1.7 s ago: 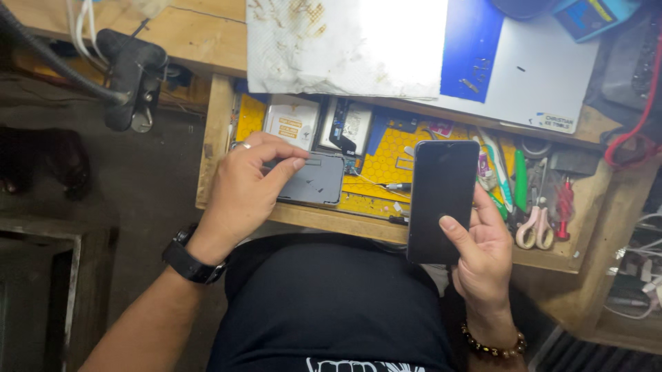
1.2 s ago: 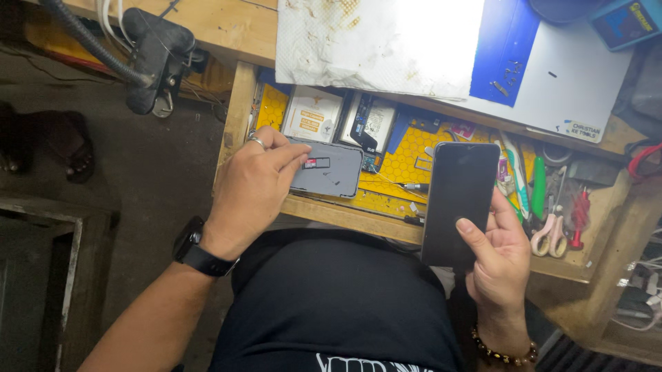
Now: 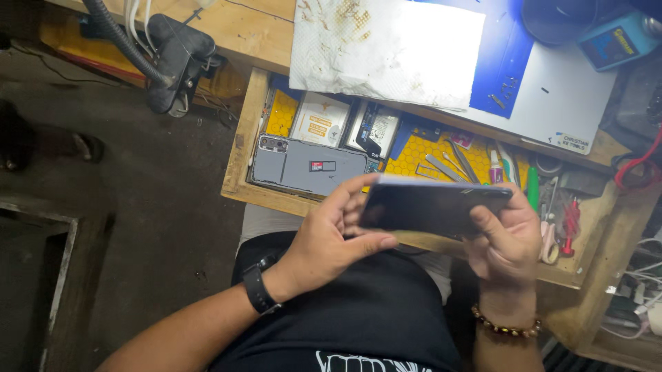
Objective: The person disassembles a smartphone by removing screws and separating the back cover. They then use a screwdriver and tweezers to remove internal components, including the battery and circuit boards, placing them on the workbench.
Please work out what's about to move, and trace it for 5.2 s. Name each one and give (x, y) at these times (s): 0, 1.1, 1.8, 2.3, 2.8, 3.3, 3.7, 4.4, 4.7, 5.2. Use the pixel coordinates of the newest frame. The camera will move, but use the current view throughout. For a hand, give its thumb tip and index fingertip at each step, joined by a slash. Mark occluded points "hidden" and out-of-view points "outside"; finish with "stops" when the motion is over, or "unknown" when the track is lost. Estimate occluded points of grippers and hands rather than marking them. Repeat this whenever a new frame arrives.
black smartphone: (434, 208) (292, 114) (303, 138) (321, 162) (344, 180) (359, 179) (365, 180) (376, 198) (370, 201) (395, 129)
left hand: (395, 243)/(386, 177) (320, 111)/(285, 76) (317, 132)/(300, 93) (345, 158)/(316, 115) (377, 193)/(334, 124) (371, 215)/(353, 122) (371, 216)/(371, 121) (372, 234)/(392, 146) (360, 231)/(398, 150) (415, 196)/(336, 31)
right hand: (471, 212)/(476, 193) (342, 181)/(331, 173) (339, 194)/(330, 175) (351, 169)/(347, 143) (395, 147)/(383, 128) (412, 179)/(397, 153) (408, 176)/(393, 139) (410, 169)/(399, 158) (410, 177)/(401, 165) (466, 179)/(464, 160)

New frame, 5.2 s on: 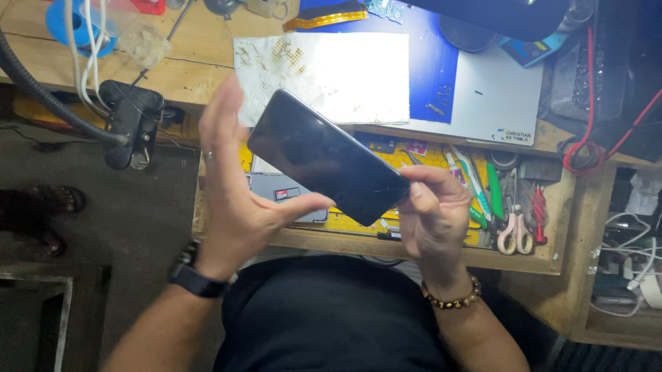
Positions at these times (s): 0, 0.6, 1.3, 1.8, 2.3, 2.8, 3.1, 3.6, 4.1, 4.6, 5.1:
black smartphone: (327, 157) (294, 175) (307, 181) (320, 193) (325, 195) (328, 194) (332, 193) (328, 189) (325, 189) (331, 181) (343, 183)
left hand: (337, 218)/(238, 92) (279, 142)/(250, 103) (303, 146)/(278, 108) (320, 156)/(300, 116) (333, 159)/(314, 120) (353, 183)/(315, 117) (363, 199)/(319, 118) (354, 203)/(328, 113) (343, 204)/(323, 116) (344, 210)/(319, 126) (343, 214)/(354, 132)
right hand: (413, 189)/(407, 173) (337, 213)/(327, 190) (337, 206)/(333, 192) (344, 193)/(339, 170) (350, 175)/(352, 129) (356, 169)/(354, 129) (364, 158)/(358, 137) (376, 155)/(366, 146) (368, 156)/(358, 151) (373, 164)/(360, 148) (379, 167)/(364, 134)

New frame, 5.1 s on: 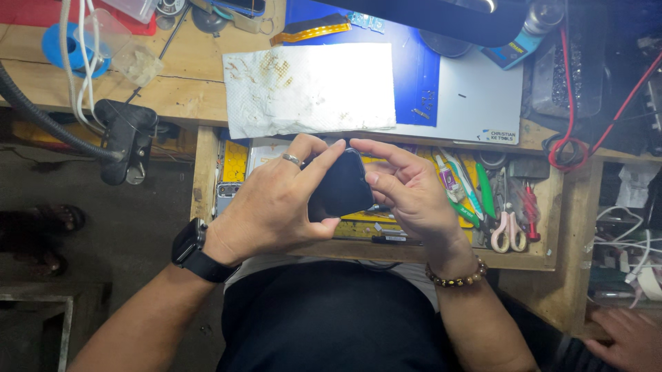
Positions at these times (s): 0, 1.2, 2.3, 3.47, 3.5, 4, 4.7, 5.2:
black smartphone: (333, 191) (339, 194) (304, 183) (294, 191) (294, 191) (300, 188) (307, 204) (308, 201)
phone rear frame with metal plate: hidden hidden (313, 186) (298, 191) (299, 191) (301, 188) (307, 205) (308, 202)
black motherboard cover: hidden hidden hidden (293, 140) (294, 140) (297, 144) (307, 149) (306, 149)
left hand: (335, 222)/(340, 142) (339, 227)/(360, 155) (303, 168)/(326, 129) (270, 177)/(303, 132) (269, 175)/(302, 132) (257, 163)/(315, 142) (271, 169)/(320, 164) (271, 164)/(319, 158)
right hand: (367, 174)/(352, 144) (380, 162)/(368, 155) (362, 159)/(357, 135) (293, 248)/(311, 180) (293, 247)/(311, 180) (280, 247)/(310, 181) (303, 191)/(310, 168) (307, 186)/(323, 163)

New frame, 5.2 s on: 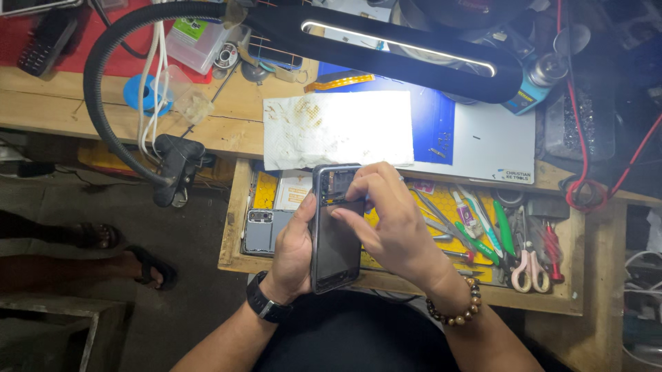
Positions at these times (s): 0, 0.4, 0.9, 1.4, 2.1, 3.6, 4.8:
black smartphone: (337, 227) (328, 216) (302, 212) (303, 217) (332, 232) (334, 243) (334, 251)
phone rear frame with metal plate: (338, 228) (329, 215) (361, 181) (340, 117) (344, 124) stops
black motherboard cover: (338, 182) (325, 173) (294, 169) (296, 171) (333, 191) (341, 202) (341, 210)
left hand: (307, 194)/(348, 190) (302, 192)/(329, 170) (262, 187)/(311, 163) (256, 185)/(313, 165) (302, 197)/(344, 200) (307, 201)/(338, 178) (312, 206)/(346, 186)
right hand: (338, 214)/(353, 195) (322, 277)/(345, 224) (389, 211)/(386, 190) (361, 122)/(369, 100) (321, 207)/(318, 174) (346, 222)/(365, 171) (360, 215)/(366, 186)

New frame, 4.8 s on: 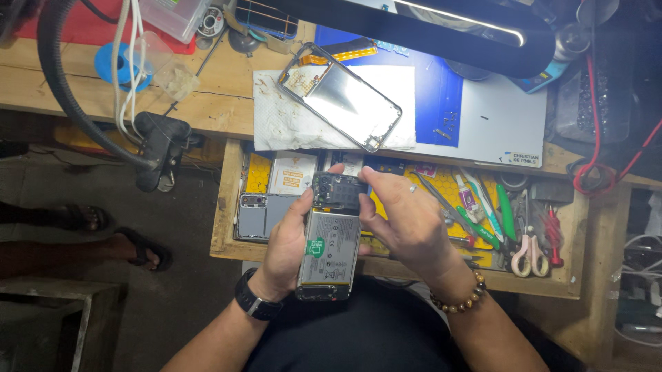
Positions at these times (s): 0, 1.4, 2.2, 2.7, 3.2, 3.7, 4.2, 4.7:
black smartphone: (331, 237) (358, 212) (359, 221) (344, 242) (336, 240) (334, 238) (336, 240) (319, 230)
black motherboard cover: (338, 193) (362, 195) (364, 202) (355, 200) (345, 201) (343, 201) (344, 201) (322, 194)
left hand: (307, 188)/(344, 167) (349, 209)/(363, 173) (352, 202)/(370, 179) (320, 188)/(358, 178) (312, 190)/(352, 178) (308, 195)/(349, 178) (309, 194)/(349, 178) (291, 189)/(327, 167)
right hand: (359, 199)/(366, 168) (363, 216)/(367, 177) (356, 220)/(381, 201) (362, 226)/(384, 198) (366, 223)/(377, 205) (362, 223)/(374, 204) (361, 223)/(376, 206) (429, 210)/(432, 199)

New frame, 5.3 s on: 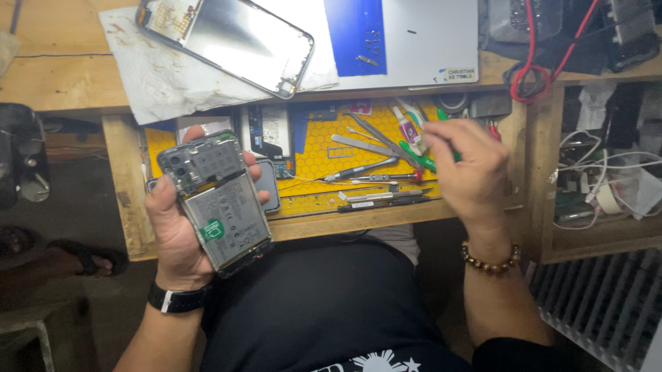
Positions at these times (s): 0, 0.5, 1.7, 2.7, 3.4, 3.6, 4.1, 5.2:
black smartphone: (216, 204) (220, 205) (247, 217) (249, 215) (249, 217) (248, 217) (245, 217) (244, 224)
silver screwdriver with red cap: (385, 178) (385, 178) (300, 159) (292, 160) (287, 163) (284, 163) (322, 159) (341, 171)
black motherboard cover: (205, 161) (207, 160) (240, 166) (242, 167) (242, 169) (243, 169) (239, 171) (229, 175)
left hand: (164, 175)/(203, 129) (165, 169)/(207, 127) (203, 174)/(241, 138) (208, 176)/(245, 137) (207, 178)/(245, 140) (207, 178)/(247, 140) (199, 176)/(244, 141) (196, 175)/(247, 147)
right hand: (427, 137)/(427, 128) (410, 185)/(412, 177) (303, 161)/(315, 137) (294, 178)/(292, 153) (293, 176)/(280, 147) (292, 175)/(278, 148) (330, 164)/(326, 149) (265, 175)/(254, 153)

